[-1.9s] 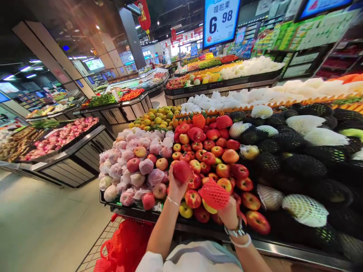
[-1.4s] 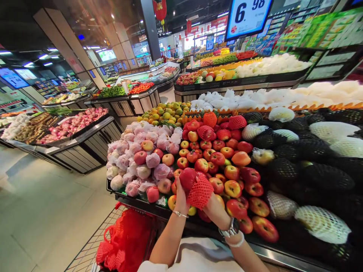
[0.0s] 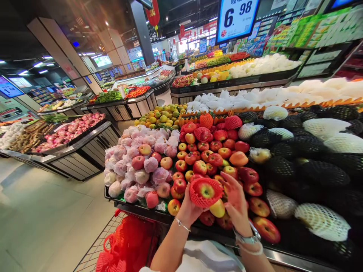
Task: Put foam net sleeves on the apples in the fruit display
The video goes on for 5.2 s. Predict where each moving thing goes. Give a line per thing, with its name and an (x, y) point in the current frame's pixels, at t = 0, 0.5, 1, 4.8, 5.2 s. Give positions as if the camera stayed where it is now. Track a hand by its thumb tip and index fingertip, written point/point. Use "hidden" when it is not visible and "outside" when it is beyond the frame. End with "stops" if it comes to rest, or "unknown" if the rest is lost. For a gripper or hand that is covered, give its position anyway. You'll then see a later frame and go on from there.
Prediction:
red apple: (206, 192) (214, 189) (211, 191) (219, 124) (219, 124)
red foam net sleeve: (205, 193) (214, 189) (211, 191) (219, 124) (219, 124)
red foam net sleeve: hidden hidden hidden (159, 194) (200, 189)
left hand: (189, 181)/(205, 186) (190, 184)/(202, 188) (201, 185)/(209, 183) (151, 191)/(157, 188) (188, 185)/(188, 176)
right hand: (224, 202)/(226, 177) (213, 193)/(220, 172) (220, 187)/(221, 169) (225, 182)/(220, 174) (207, 201)/(204, 193)

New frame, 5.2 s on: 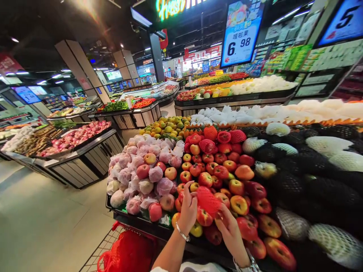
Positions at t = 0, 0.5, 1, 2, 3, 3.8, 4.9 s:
red-yellow apple: (195, 150) (195, 150) (195, 150) (195, 148) (197, 199) (199, 203) (207, 204)
red foam net sleeve: (208, 201) (213, 216) (218, 219) (255, 241) (208, 211) (200, 205) (208, 207)
left hand: (195, 196)/(195, 187) (204, 213)/(205, 208) (207, 218)/(210, 207) (200, 146)/(194, 144) (195, 198)/(193, 191) (186, 194)/(196, 194) (185, 193)/(186, 183)
right hand: (215, 215)/(212, 206) (218, 218)/(211, 213) (219, 222)/(215, 213) (252, 249)/(249, 235) (208, 221)/(199, 211) (216, 209)/(210, 203) (208, 209)/(211, 194)

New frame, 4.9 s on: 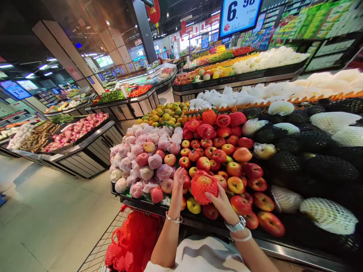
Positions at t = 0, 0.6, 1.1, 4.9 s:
red-yellow apple: (204, 186) (202, 191) (201, 190) (205, 119)
red foam net sleeve: (204, 188) (203, 190) (200, 189) (205, 120)
left hand: (181, 177)/(183, 168) (193, 179)/(200, 179) (189, 177)/(199, 179) (147, 208)/(147, 203)
right hand: (205, 191)/(208, 176) (207, 185)/(197, 173) (224, 186)/(213, 163) (207, 202)/(206, 196)

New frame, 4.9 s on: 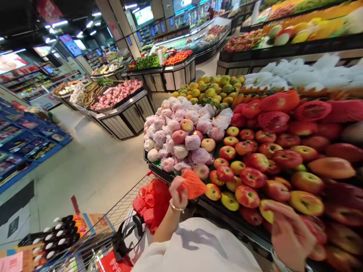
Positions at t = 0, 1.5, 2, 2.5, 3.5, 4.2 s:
large red-yellow apple: (257, 162) hidden (274, 150) (261, 180) (261, 193) (259, 188)
orange-red foam net sleeve: (193, 184) (313, 234) (310, 218) (282, 201) (265, 198) (260, 189)
left hand: (183, 186)/(181, 180) (271, 168)/(265, 150) (287, 158)/(271, 143) (265, 175)/(254, 168) (263, 194)/(259, 180) (243, 175)/(261, 183)
right hand: (270, 211)/(268, 202) (319, 241)/(295, 233) (305, 217)/(289, 208) (275, 206)/(261, 187) (279, 209)/(264, 191) (273, 204)/(269, 185)

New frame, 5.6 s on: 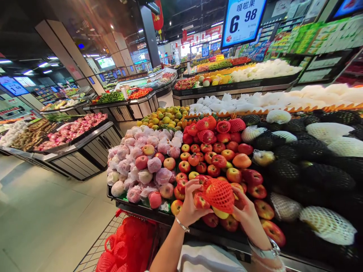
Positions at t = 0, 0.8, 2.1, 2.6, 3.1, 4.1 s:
large red-yellow apple: (216, 193) (217, 197) (220, 199) (209, 203) (217, 216) (225, 186)
orange-red foam net sleeve: (220, 195) (220, 198) (221, 199) (209, 205) (217, 216) (226, 186)
left hand: (214, 212)/(202, 189) (214, 217)/(212, 186) (229, 221)/(207, 185) (193, 203)/(208, 189) (205, 203)/(216, 199) (232, 199)/(223, 174)
right hand: (224, 201)/(224, 188) (231, 201)/(225, 189) (234, 197)/(226, 183) (224, 222)/(219, 194) (224, 213)/(215, 211) (259, 204)/(249, 183)

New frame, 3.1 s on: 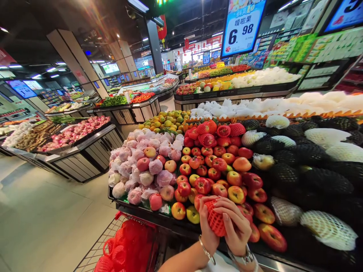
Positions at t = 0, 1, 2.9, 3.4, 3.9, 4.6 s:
large red-yellow apple: (217, 217) (225, 188) (192, 133) stops
orange-red foam net sleeve: (217, 218) (226, 188) (192, 134) stops
red foam net sleeve: hidden hidden hidden hidden (111, 203) (216, 201)
left hand: (205, 204)/(216, 201) (231, 200)/(223, 175) unknown
right hand: (224, 213)/(215, 211) (258, 206)/(248, 185) unknown

